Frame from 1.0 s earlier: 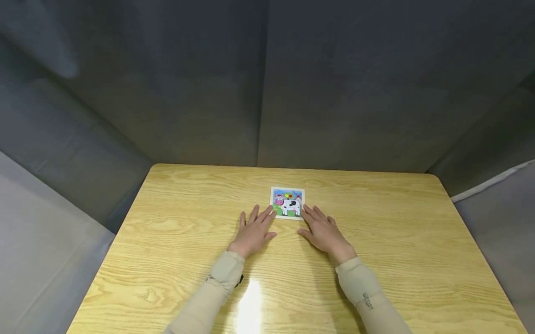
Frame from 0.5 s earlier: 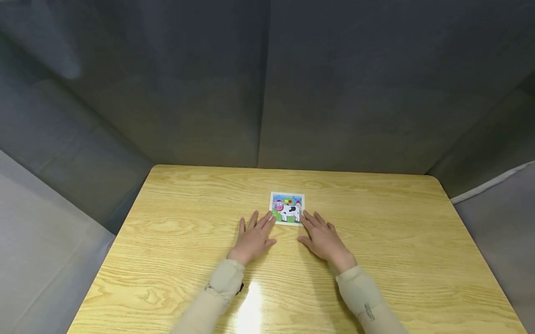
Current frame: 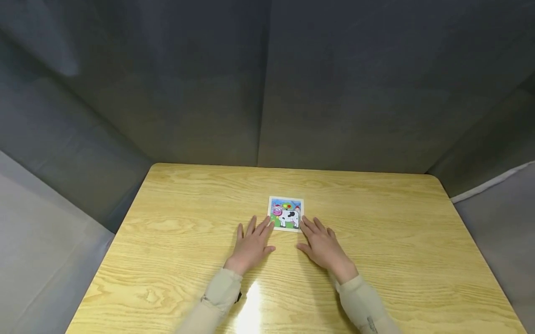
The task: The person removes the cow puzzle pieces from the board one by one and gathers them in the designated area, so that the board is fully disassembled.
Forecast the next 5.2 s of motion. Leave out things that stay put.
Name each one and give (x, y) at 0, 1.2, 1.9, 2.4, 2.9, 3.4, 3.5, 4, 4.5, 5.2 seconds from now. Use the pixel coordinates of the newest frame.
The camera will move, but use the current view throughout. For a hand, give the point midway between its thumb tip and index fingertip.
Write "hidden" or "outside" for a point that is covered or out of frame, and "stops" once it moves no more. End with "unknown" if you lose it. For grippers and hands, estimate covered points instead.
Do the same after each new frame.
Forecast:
square cow puzzle board: (286, 213) (281, 224) (278, 232) (277, 238) (277, 246) (276, 248) stops
blue corner puzzle piece with top of cow's head: (277, 204) (277, 204) (277, 204) (277, 204) (277, 204) (277, 204) (277, 204) (277, 204) (277, 204) (256, 245)
right hand: (305, 231) (303, 242) (300, 252) (299, 259) (300, 268) (299, 270) (299, 269) (290, 245) (275, 230) (274, 230)

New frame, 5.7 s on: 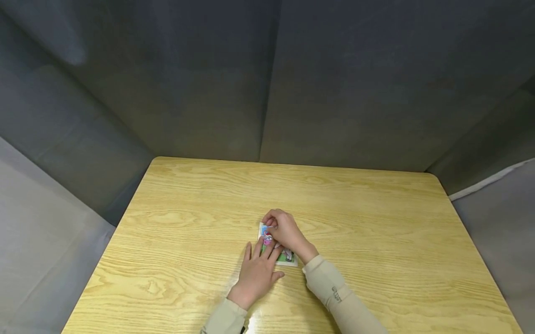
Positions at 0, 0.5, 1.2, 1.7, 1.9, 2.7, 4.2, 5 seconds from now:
blue corner puzzle piece with top of cow's head: (267, 230) (272, 225) (302, 225) (310, 230) (311, 232) hidden (313, 231) (313, 231)
right hand: (274, 224) (278, 220) (309, 220) (317, 226) (318, 226) (307, 223) (283, 225) (284, 225)

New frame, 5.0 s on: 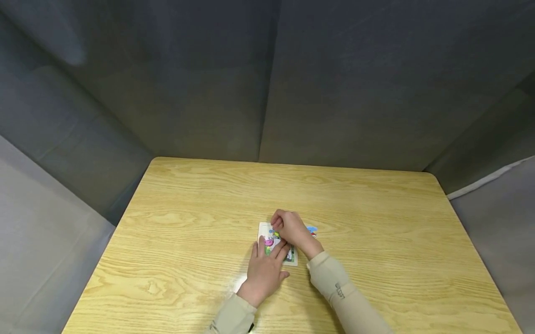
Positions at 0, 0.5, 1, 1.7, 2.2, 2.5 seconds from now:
blue edge puzzle piece with yellow and red flowers: (275, 233) (275, 232) (275, 232) (276, 231) (289, 221) hidden
right hand: (283, 224) (282, 222) (282, 222) (283, 228) (297, 218) unknown

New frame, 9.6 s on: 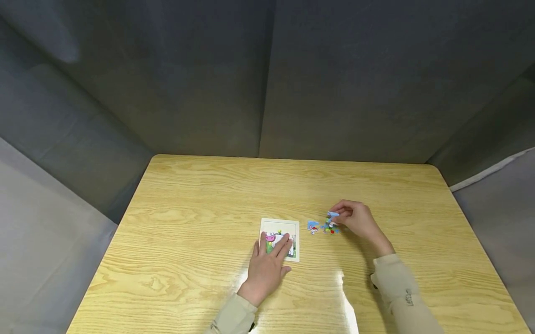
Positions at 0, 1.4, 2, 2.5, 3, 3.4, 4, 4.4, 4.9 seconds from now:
blue corner puzzle piece with windmill: (333, 218) (345, 232) stops
left hand: (298, 252) (298, 252) (297, 257) (296, 264) stops
right hand: (338, 214) (352, 225) (328, 221) (292, 225) (274, 230) (273, 232) (272, 237) stops

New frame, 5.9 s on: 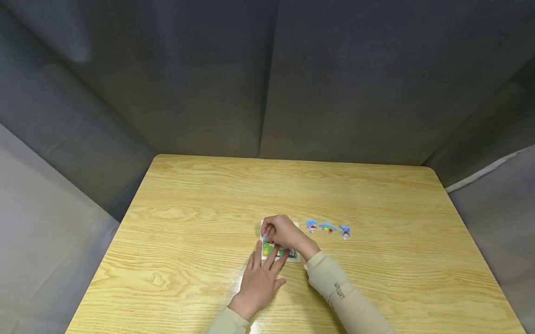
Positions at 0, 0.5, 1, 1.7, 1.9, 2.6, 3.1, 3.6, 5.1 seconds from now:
puzzle piece with pink cow snout: (267, 238) (272, 233) (289, 229) (311, 233) (312, 236) (312, 237) (311, 239) hidden hidden
right hand: (274, 234) (278, 230) (294, 225) (314, 228) (316, 230) (317, 232) (309, 230) (291, 230) (287, 232)

